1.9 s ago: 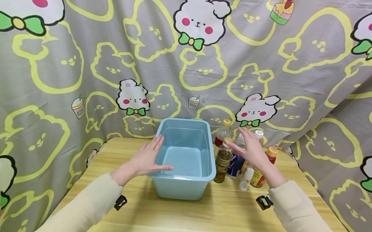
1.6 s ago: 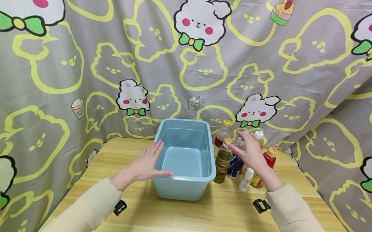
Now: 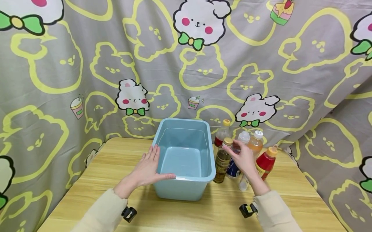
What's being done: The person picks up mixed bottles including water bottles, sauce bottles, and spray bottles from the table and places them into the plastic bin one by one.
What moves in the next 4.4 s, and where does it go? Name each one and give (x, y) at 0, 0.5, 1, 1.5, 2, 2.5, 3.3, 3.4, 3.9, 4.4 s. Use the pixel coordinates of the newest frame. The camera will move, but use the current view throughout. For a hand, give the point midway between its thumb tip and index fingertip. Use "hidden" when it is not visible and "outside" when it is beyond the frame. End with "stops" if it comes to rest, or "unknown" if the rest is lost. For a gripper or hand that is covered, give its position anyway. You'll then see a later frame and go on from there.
olive-green oil bottle with gold cap: (222, 162) (222, 162) (222, 162) (222, 162) (222, 162) (222, 164) (224, 164) (225, 163) (227, 160) (229, 154)
right hand: (229, 145) (228, 145) (227, 144) (226, 144) (227, 143) (228, 144) (230, 143) (230, 142) (236, 136) (240, 128)

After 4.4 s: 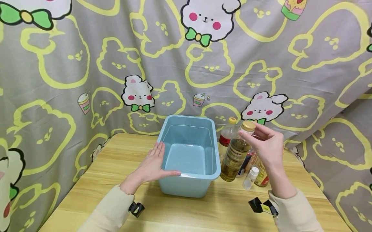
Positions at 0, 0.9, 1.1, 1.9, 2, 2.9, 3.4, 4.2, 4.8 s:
olive-green oil bottle with gold cap: (236, 153) (237, 139) (234, 135) (214, 126) (212, 125) (197, 129) (193, 134) (188, 135) (185, 137)
right hand: (248, 127) (247, 106) (243, 101) (217, 94) (215, 94) (198, 103) (194, 110) (189, 115) (184, 117)

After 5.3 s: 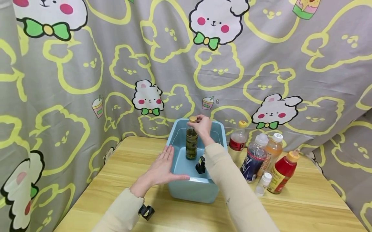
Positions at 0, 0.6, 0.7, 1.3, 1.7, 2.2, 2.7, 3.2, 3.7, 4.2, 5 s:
right hand: (191, 121) (189, 124) (188, 124) (189, 124) (189, 123) (193, 120) (195, 116) (196, 117) (203, 120) (216, 127) (232, 146)

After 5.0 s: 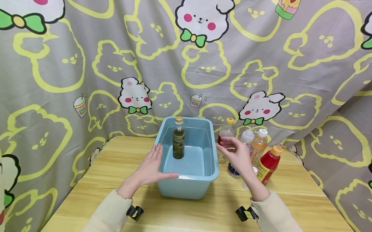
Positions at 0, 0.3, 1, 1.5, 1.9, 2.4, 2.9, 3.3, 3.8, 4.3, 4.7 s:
small clear bottle with white cap: (249, 179) (249, 179) (249, 179) (249, 179) (248, 177) (248, 176) (248, 176) (247, 176) (245, 177) (244, 178) (239, 174)
right hand: (220, 143) (224, 148) (236, 162) (248, 167) (252, 169) (255, 169) (254, 170) (254, 170) (254, 172) (252, 173) (248, 170)

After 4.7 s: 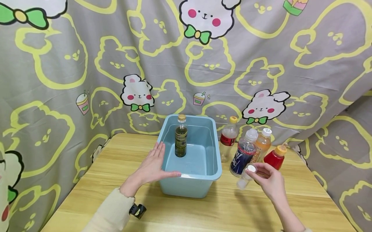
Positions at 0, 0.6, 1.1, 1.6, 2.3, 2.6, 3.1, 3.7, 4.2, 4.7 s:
small clear bottle with white cap: (246, 177) (244, 171) (242, 162) (237, 151) (219, 141) (212, 136) (201, 132) (195, 133) (193, 136) (188, 142)
right hand: (252, 170) (250, 161) (249, 150) (243, 138) (222, 126) (213, 123) (201, 119) (195, 122) (193, 125) (189, 130)

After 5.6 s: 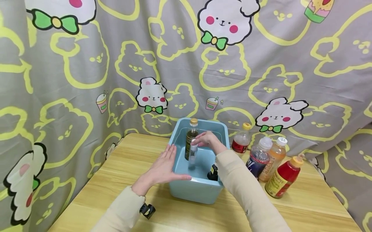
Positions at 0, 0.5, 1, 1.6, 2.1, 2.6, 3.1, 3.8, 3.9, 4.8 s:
small clear bottle with white cap: (193, 154) (189, 156) (186, 158) (186, 159) stops
right hand: (193, 142) (188, 146) (185, 150) (185, 151) (186, 155) (186, 153) (185, 146) (187, 127) (188, 125) (211, 125)

